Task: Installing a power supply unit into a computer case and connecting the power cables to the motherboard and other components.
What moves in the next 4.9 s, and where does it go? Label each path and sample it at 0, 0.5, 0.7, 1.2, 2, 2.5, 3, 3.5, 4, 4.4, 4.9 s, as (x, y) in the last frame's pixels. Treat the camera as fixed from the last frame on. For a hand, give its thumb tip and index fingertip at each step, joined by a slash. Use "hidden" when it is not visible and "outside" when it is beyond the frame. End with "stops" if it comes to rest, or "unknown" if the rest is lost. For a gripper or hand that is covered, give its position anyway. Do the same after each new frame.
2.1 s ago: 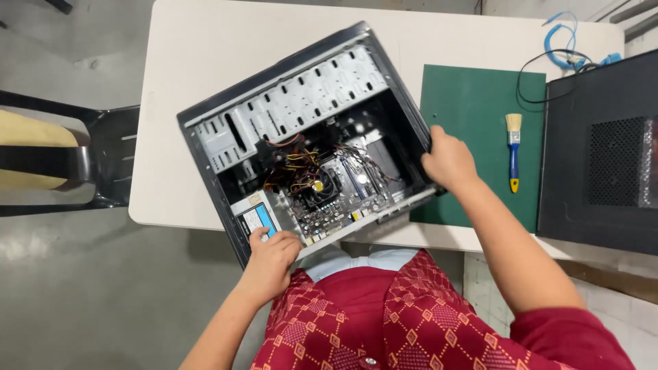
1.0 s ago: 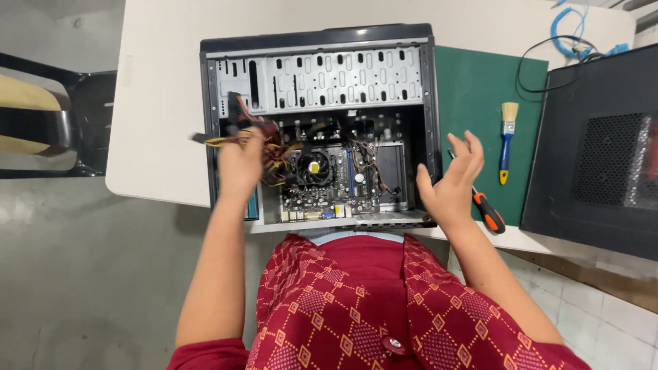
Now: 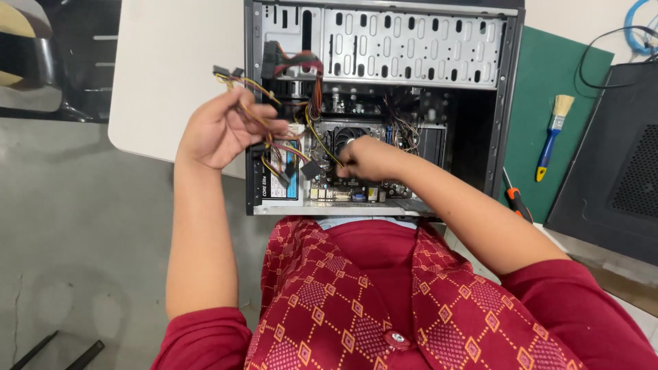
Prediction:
yellow, red and black drive power cable bundle: (265, 127) (261, 113) (261, 114) (260, 130) (278, 150) (276, 153) (273, 153) (269, 153) (263, 146) (259, 148) (271, 140)
yellow and black CPU power cable: (323, 142) (313, 128) (313, 134) (325, 135) (316, 138) (318, 132) (320, 130) (319, 131) (314, 133) (314, 134) (323, 141)
left hand: (239, 88)/(248, 105) (229, 83)/(236, 91) (229, 83)/(237, 90) (256, 114)/(239, 93) (282, 159)/(285, 158) (282, 161)/(287, 158) (283, 160)/(289, 157) (284, 159)/(289, 153) (289, 152)/(287, 148) (282, 146)/(283, 152) (220, 122)/(185, 84)
right hand: (340, 177)/(349, 174) (324, 165)/(315, 170) (321, 164)/(320, 169) (347, 164)/(353, 160) (324, 173)/(318, 176) (327, 158)/(321, 163) (325, 159)/(329, 160) (324, 160)/(330, 156) (325, 165)/(328, 166) (316, 164)/(325, 162) (324, 150)/(328, 126)

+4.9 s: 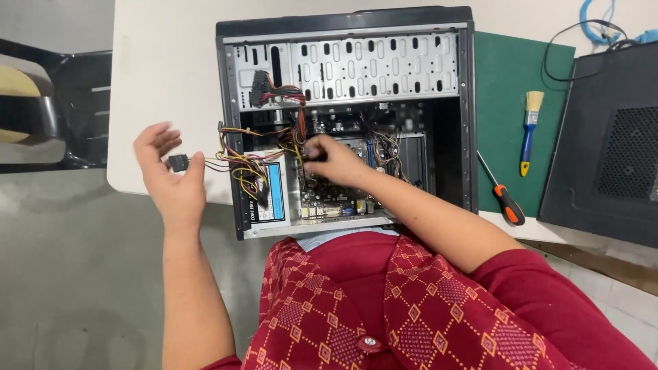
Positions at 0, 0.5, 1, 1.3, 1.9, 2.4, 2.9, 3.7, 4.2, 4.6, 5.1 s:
yellow, red and black drive power cable bundle: (239, 166) (245, 155) (263, 141) stops
24-pin motherboard power cable: (286, 95) (278, 124) (313, 139) (351, 129) (355, 120) (349, 116) (341, 112) (334, 113) stops
thin multicolored front panel wires: (385, 150) (385, 150) (385, 150) (385, 150) hidden hidden (384, 129) (391, 135) (393, 139) (391, 141) (390, 145)
left hand: (200, 156)/(162, 126) (263, 162)/(241, 138) (327, 139)/(293, 139) (341, 140)/(338, 135) (347, 117)/(334, 124) (349, 111)/(337, 105) (343, 114)/(333, 106) stops
right hand: (305, 169)/(307, 146) (298, 145)/(294, 132) (324, 159)/(319, 152) (342, 173)/(339, 156) (380, 145)/(373, 137) (381, 151)/(375, 138) (384, 133)/(382, 131) (393, 126)/(401, 127) (398, 123)/(404, 127) (399, 116)/(404, 116) (400, 119)/(404, 121)

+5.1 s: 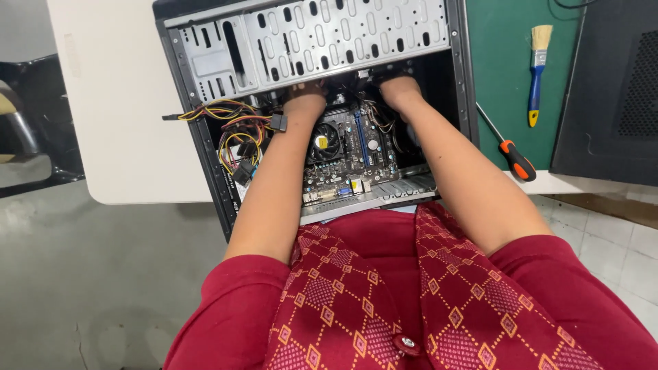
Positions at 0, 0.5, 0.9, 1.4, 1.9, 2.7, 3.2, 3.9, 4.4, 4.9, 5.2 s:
24-pin motherboard power cable: (311, 86) (312, 88) (310, 93) (308, 89) (308, 108) stops
thin multicolored front panel wires: (378, 113) (384, 118) (383, 122) (378, 120) (387, 118) (402, 131) (381, 131) (376, 126) stops
left hand: (321, 87)/(313, 83) (321, 90)/(315, 86) (318, 89)/(315, 87) (312, 107)/(316, 86) (378, 157)/(376, 156) (429, 132)/(429, 145) (393, 175)/(392, 173) (389, 172)/(387, 174) (389, 181)/(383, 174) (394, 180)/(385, 177) (393, 179)/(390, 172)
right hand: (385, 83)/(390, 84) (386, 78)/(391, 80) (377, 73)/(383, 67) (386, 94)/(392, 102) (503, 122)/(487, 104) (513, 168)/(509, 152) (496, 167)/(493, 152) (485, 171)/(481, 161) (485, 172)/(480, 161) (487, 172)/(481, 163) (462, 172)/(458, 163)

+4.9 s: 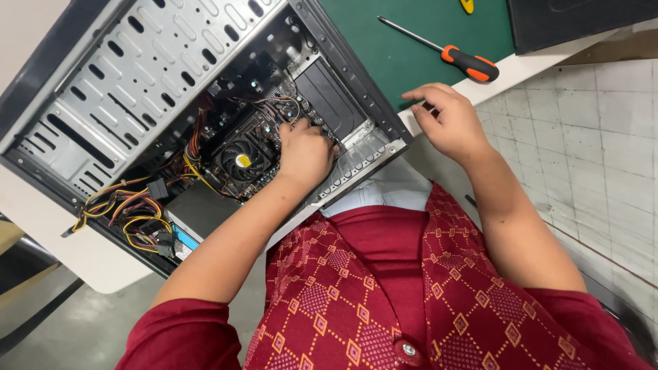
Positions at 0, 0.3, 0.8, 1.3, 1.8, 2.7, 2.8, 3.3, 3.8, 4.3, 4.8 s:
thin multicolored front panel wires: (282, 107) (283, 107) (281, 109) (282, 111) (301, 106) (285, 104) (287, 104) (302, 108) (289, 106) stops
left hand: (337, 151)/(326, 153) (335, 151)/(329, 145) (338, 150)/(331, 149) (337, 147)/(330, 149) (313, 112)/(303, 94) (319, 140)/(305, 138) (313, 131)/(305, 128) (321, 134)/(314, 121) (321, 130)/(322, 124) (322, 133)/(318, 138) (322, 123)/(321, 129)
right hand: (417, 105)/(408, 96) (399, 111)/(391, 103) (385, 97)/(382, 99) (385, 98)/(383, 101) (385, 97)/(382, 97) (398, 94)/(385, 90) (397, 93)/(385, 90) (399, 93)/(385, 89) stops

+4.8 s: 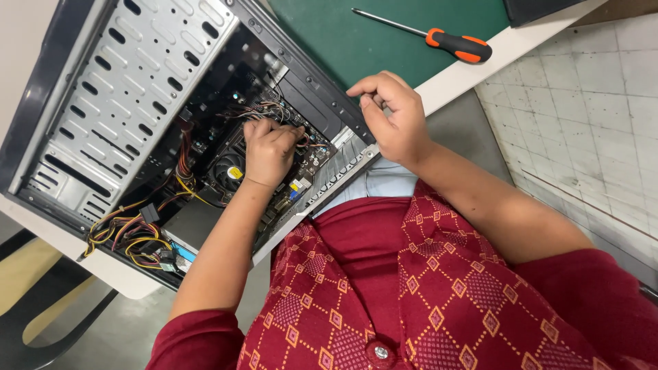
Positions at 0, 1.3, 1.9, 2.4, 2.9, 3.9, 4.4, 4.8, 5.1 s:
left hand: (301, 129)/(301, 134) (301, 129)/(296, 139) (299, 127)/(295, 138) (295, 132)/(301, 132) (312, 134)/(302, 135) (308, 134)/(296, 131) (306, 134)/(300, 129) (297, 128)/(283, 134) (304, 127)/(288, 130)

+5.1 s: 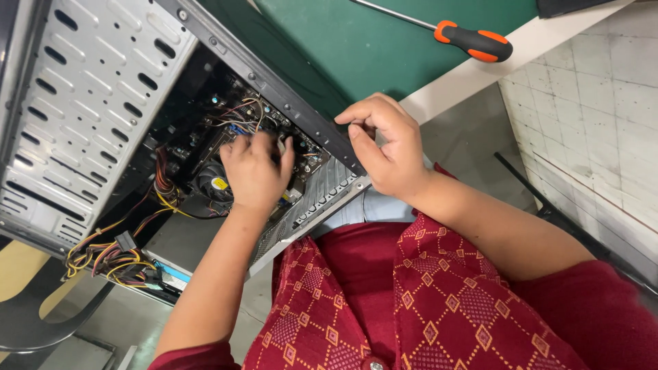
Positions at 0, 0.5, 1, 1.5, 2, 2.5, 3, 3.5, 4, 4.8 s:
thin multicolored front panel wires: (247, 115) (248, 113) (250, 112) (251, 113) (250, 114) (252, 112) (251, 112) (245, 112) (253, 100) (233, 149)
left hand: (290, 141)/(273, 145) (289, 146)/(282, 139) (285, 145)/(284, 137) (284, 144)/(285, 139) (284, 146)/(285, 139) (285, 145)/(285, 136) (286, 146)/(287, 140) (288, 137)/(285, 134) (293, 136)/(294, 135) (196, 180)/(200, 155)
right hand: (355, 122)/(338, 121) (354, 121)/(337, 120) (355, 122)/(338, 121) (356, 121)/(339, 121) (356, 122)/(339, 121) (356, 121)/(339, 121) (358, 123)/(336, 122) (238, 121)/(253, 117) (261, 82)/(287, 92) (260, 117)/(233, 79)

